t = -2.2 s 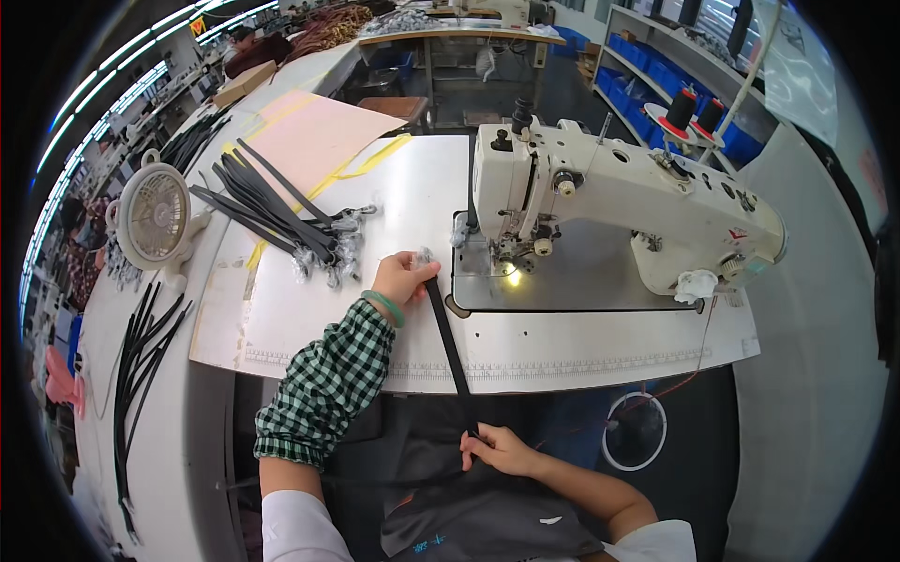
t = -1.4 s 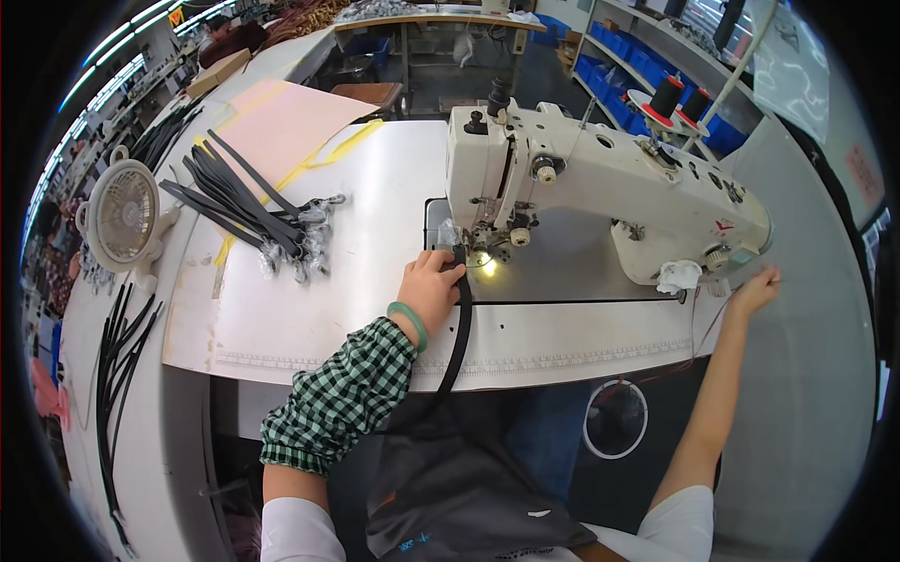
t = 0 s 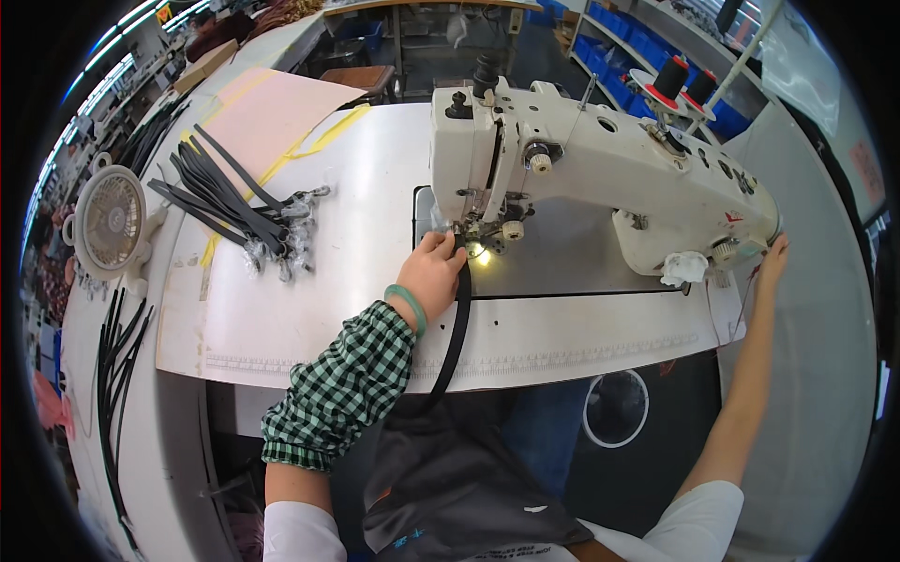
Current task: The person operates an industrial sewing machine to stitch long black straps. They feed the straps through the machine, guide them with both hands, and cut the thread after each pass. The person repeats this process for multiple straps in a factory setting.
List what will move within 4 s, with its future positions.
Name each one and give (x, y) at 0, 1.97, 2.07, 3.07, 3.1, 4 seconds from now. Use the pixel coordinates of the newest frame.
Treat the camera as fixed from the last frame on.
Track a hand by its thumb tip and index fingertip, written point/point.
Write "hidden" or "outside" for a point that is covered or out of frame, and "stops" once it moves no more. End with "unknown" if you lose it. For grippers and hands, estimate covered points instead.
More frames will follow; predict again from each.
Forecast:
right hand: (776, 235)/(771, 232) (782, 211)/(781, 219) (779, 213)/(775, 220) (782, 201)/(782, 201) (782, 200)/(782, 200) (775, 217)/(765, 226)

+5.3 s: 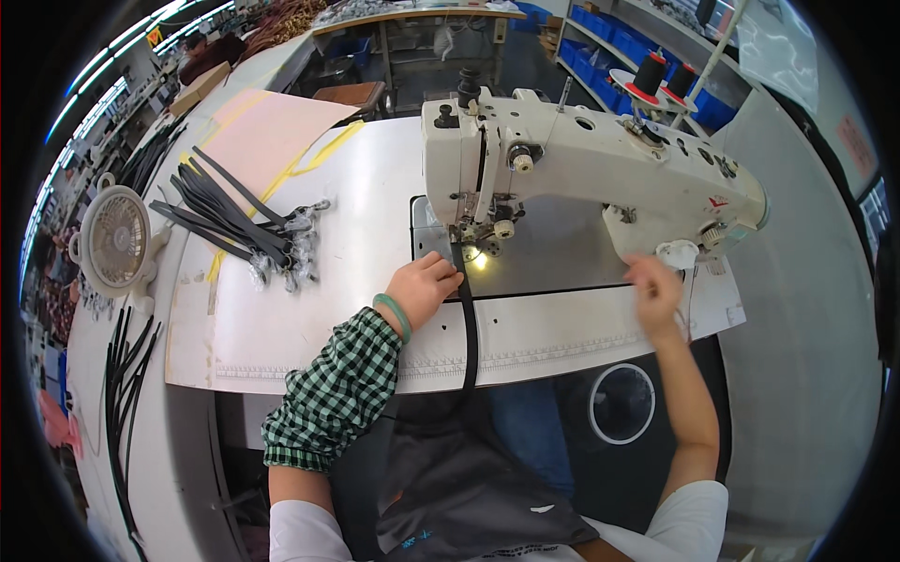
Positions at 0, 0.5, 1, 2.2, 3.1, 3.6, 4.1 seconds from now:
black strap with metal clasp: (471, 358) (476, 366) (471, 340) (471, 358) (483, 351) (482, 357) (477, 372)
black strap with metal clasp: hidden hidden hidden (404, 185) (355, 141) (137, 313) hidden
left hand: (448, 290)/(457, 276) (438, 286)/(453, 268) (427, 232)/(430, 216) (406, 279)/(406, 247) (320, 241)/(310, 215) (116, 507)/(115, 477) (316, 333)/(325, 316)
right hand: (635, 270)/(629, 259) (471, 349)/(471, 336) (477, 354)/(467, 333) (453, 258)/(449, 248) (474, 331)/(470, 319) (473, 334)/(466, 323) (469, 336)/(470, 327)

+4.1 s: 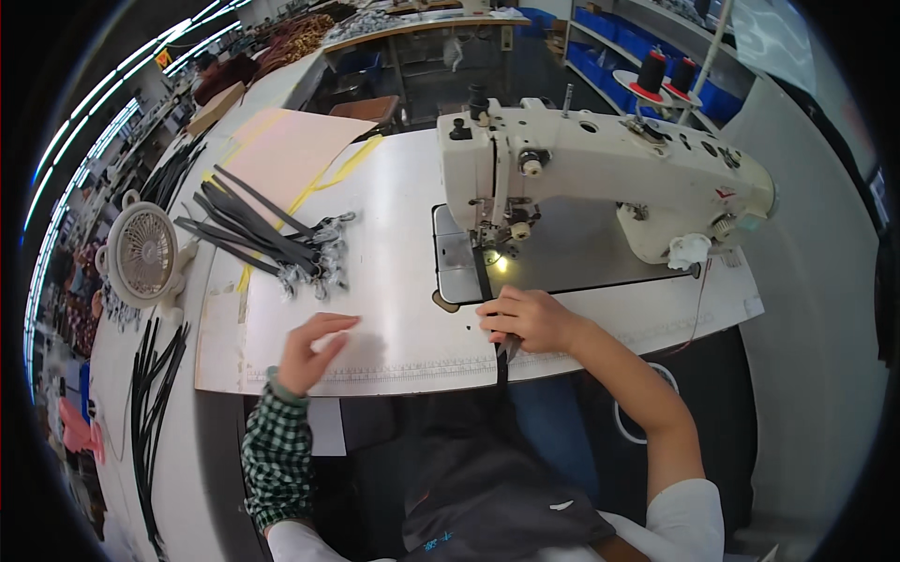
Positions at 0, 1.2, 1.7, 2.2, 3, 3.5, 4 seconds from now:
black strap with metal clasp: (502, 372) (501, 368) (497, 350) (487, 295) (483, 281) (482, 274) (480, 263)
left hand: (345, 338)/(353, 322) (475, 303)/(479, 269) (476, 302)/(481, 268) (477, 302)/(482, 270) (476, 301)/(482, 269) (476, 301)/(482, 269) (473, 290)/(478, 274)

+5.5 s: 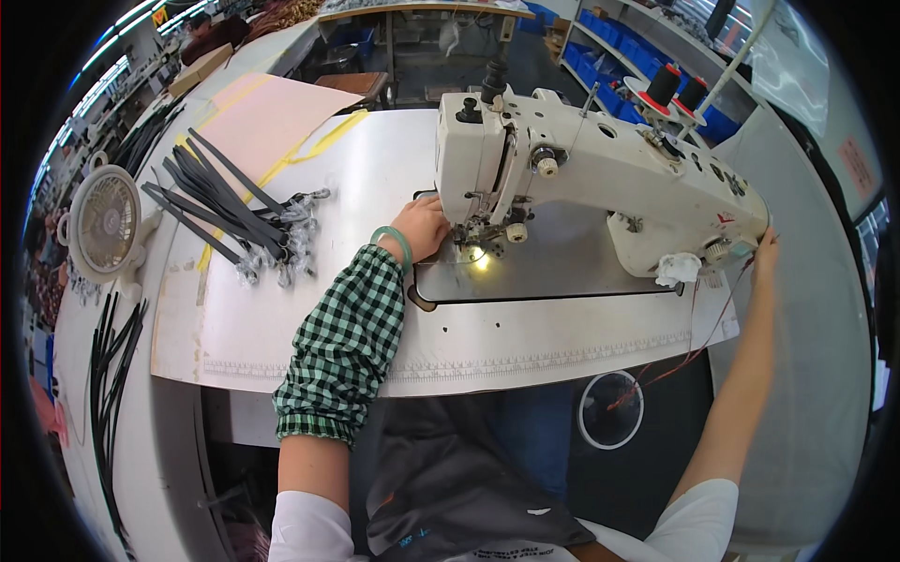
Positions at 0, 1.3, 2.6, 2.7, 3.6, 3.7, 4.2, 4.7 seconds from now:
black strap with metal clasp: (456, 232) (361, 171) (372, 168) (365, 170) (434, 443) (433, 444) (427, 436) (379, 443)
thread snips on red cord: hidden hidden hidden hidden hidden hidden (531, 389) (497, 357)
left hand: (444, 227)/(447, 227) (449, 247)/(445, 242) (449, 242)/(446, 237) (447, 241)/(445, 236) (480, 327)/(465, 280) (479, 329)/(462, 278) (475, 309)/(460, 263) (469, 404)/(454, 405)
right hand: (766, 222)/(761, 227) (769, 225)/(762, 227) (767, 233)/(759, 232) (765, 234)/(760, 233) (751, 247)/(745, 241) (754, 252)/(749, 248) (518, 371)/(510, 357) (481, 347)/(475, 337)

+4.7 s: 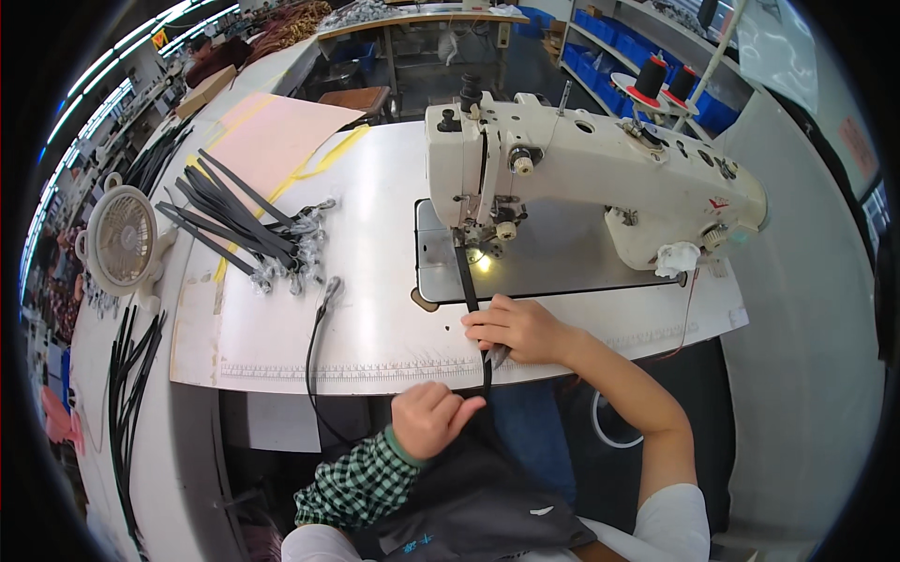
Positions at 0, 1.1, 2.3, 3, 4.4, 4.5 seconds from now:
black strap with metal clasp: (387, 438) (481, 383) (484, 303) (477, 278) (469, 287) (468, 287)
left hand: (473, 399)/(459, 401) (454, 308)/(462, 286) (470, 299)/(475, 267) (475, 297)/(477, 266) (459, 302)/(463, 271) (459, 302)/(463, 272)

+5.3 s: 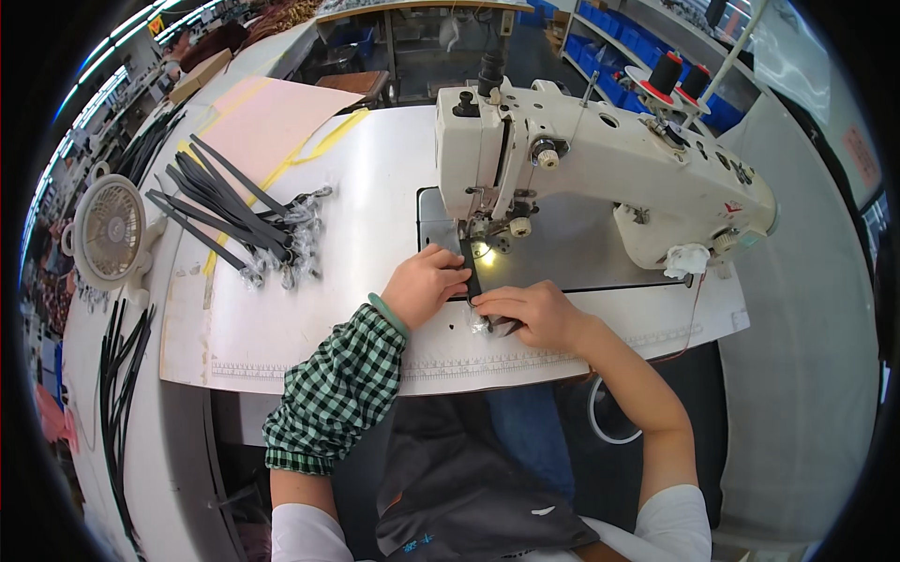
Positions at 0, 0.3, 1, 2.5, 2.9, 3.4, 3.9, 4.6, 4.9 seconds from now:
black strap with metal clasp: (470, 267) (469, 258) (470, 246) (463, 241) stops
left hand: (460, 290)/(465, 273) (452, 282)/(468, 269) (467, 273)/(473, 258) (455, 267)/(464, 252) (459, 263)/(462, 255) stops
right hand: (511, 320)/(485, 311) (510, 305)/(480, 290) (794, 205)/(800, 203) (778, 201)/(777, 209) (774, 224)/(768, 224) (776, 214)/(768, 217) (782, 212)/(778, 215) (774, 208)/(767, 216) (769, 229)/(757, 228)

